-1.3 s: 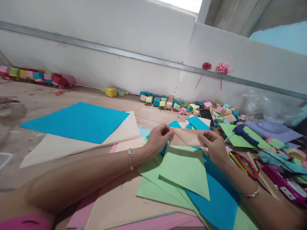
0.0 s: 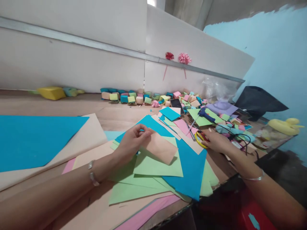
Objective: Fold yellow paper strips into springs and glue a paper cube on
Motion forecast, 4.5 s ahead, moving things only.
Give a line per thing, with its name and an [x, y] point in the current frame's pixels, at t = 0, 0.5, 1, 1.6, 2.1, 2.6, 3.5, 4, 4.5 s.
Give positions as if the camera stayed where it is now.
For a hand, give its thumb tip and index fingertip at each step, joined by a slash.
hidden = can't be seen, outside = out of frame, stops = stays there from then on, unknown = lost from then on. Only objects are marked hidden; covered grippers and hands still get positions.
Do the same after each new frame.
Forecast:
small peach paper sheet: [161, 148] [161, 150] [169, 160] [168, 161] [167, 164] [167, 165] stops
yellow-handled scissors: [197, 135] [200, 142] [207, 153] [192, 157] [187, 164] stops
left hand: [154, 132]/[149, 134] [153, 134]/[152, 138] [158, 138]/[154, 144] [160, 141]/[156, 145] [159, 143]/[156, 146] stops

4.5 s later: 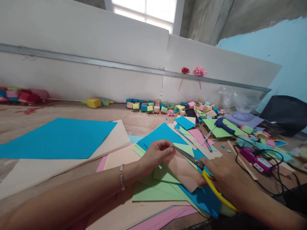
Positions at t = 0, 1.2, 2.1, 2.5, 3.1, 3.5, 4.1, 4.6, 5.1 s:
small peach paper sheet: [184, 171] [184, 176] [178, 150] [169, 137] [172, 137] [175, 149] [171, 144] [171, 137] [173, 135]
yellow-handled scissors: [204, 171] [175, 137] [226, 154] stops
left hand: [178, 149]/[174, 150] [179, 152]/[175, 154] [171, 138]/[167, 140] [167, 137]/[161, 132] [164, 129]/[162, 131] [178, 156]/[176, 134] [166, 149]/[171, 139] [170, 144]/[172, 138] [165, 137]/[164, 132]
right hand: [205, 174]/[202, 163] [180, 142]/[171, 130] [219, 150]/[215, 144] [179, 142]/[176, 130] [184, 136]/[181, 137] [186, 139]/[183, 144] [181, 142]/[177, 146] [181, 139]/[178, 142] [182, 138]/[183, 140]

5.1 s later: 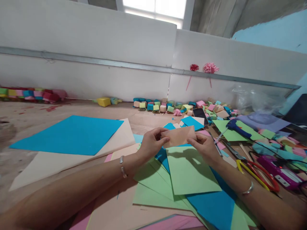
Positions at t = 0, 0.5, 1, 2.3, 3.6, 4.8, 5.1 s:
small peach paper sheet: [178, 137] [181, 142] [180, 144] [178, 155] [185, 155] stops
left hand: [170, 138]/[169, 132] [169, 139]/[171, 139] [168, 138]/[170, 143] [167, 149]/[168, 153] [179, 165]/[181, 155] [180, 165]/[187, 154] [181, 164]/[187, 154]
right hand: [188, 140]/[189, 142] [192, 135]/[194, 137] [192, 135]/[191, 135] [189, 147]/[190, 150] [188, 147]/[190, 150] [202, 158]/[206, 156] [191, 162]/[199, 159]

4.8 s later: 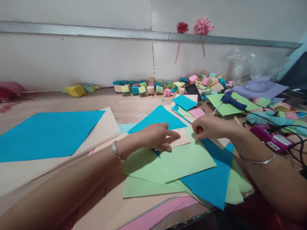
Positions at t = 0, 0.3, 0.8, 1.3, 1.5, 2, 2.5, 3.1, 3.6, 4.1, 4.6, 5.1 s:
small peach paper sheet: [177, 139] [176, 138] [170, 138] [173, 137] [175, 123] [173, 119] [155, 129] [147, 134] [147, 138] stops
left hand: [172, 149]/[179, 137] [173, 149]/[179, 137] [149, 146]/[166, 125] [165, 139]/[167, 136] [171, 127]/[166, 129] [172, 120]/[166, 115] [147, 127]/[140, 112] [141, 143]/[141, 146] [138, 171]/[140, 168] [131, 175]/[141, 162] [134, 174]/[143, 162] [137, 168]/[142, 163]
right hand: [194, 138]/[199, 136] [184, 144]/[191, 140] [184, 144]/[190, 139] [182, 133]/[185, 131] [184, 123]/[182, 120] [184, 114]/[183, 108] [171, 130]/[168, 134] [155, 145]/[158, 147] [159, 144]/[167, 147] stops

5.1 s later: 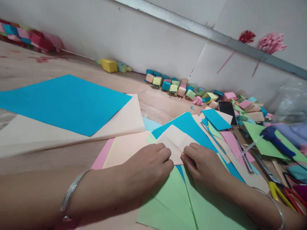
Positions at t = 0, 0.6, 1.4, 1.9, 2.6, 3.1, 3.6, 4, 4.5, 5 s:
small peach paper sheet: [175, 145] [175, 144] [176, 144] [174, 147] [174, 138] [176, 136] [182, 143] [181, 140] [180, 138] [180, 137]
left hand: [156, 178]/[164, 176] [172, 177]/[168, 171] [179, 191]/[183, 164] [176, 178]/[155, 181] [161, 152]/[167, 152] [168, 152]/[164, 148] [171, 163]/[168, 164] [174, 170]/[172, 167] [173, 168]/[179, 161] [171, 169]/[178, 162]
right hand: [184, 156]/[192, 165] [186, 156]/[195, 157] [192, 163]/[200, 160] [192, 162]/[200, 160] [205, 144]/[189, 128] [200, 147]/[188, 145] [189, 157]/[188, 165] [191, 152]/[194, 159] [188, 146]/[194, 152] [187, 145]/[192, 150]

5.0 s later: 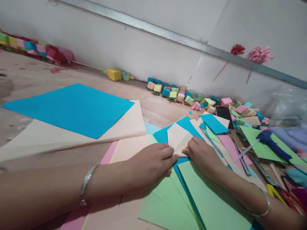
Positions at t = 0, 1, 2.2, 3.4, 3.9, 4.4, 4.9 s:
left hand: [170, 170]/[177, 163] [172, 172]/[180, 163] [175, 180]/[176, 166] [171, 160]/[167, 157] unknown
right hand: [186, 148]/[191, 153] [187, 150]/[192, 152] [200, 150]/[194, 151] [189, 150]/[184, 152] [184, 143]/[189, 150] [182, 146]/[190, 150] [183, 146]/[190, 151]

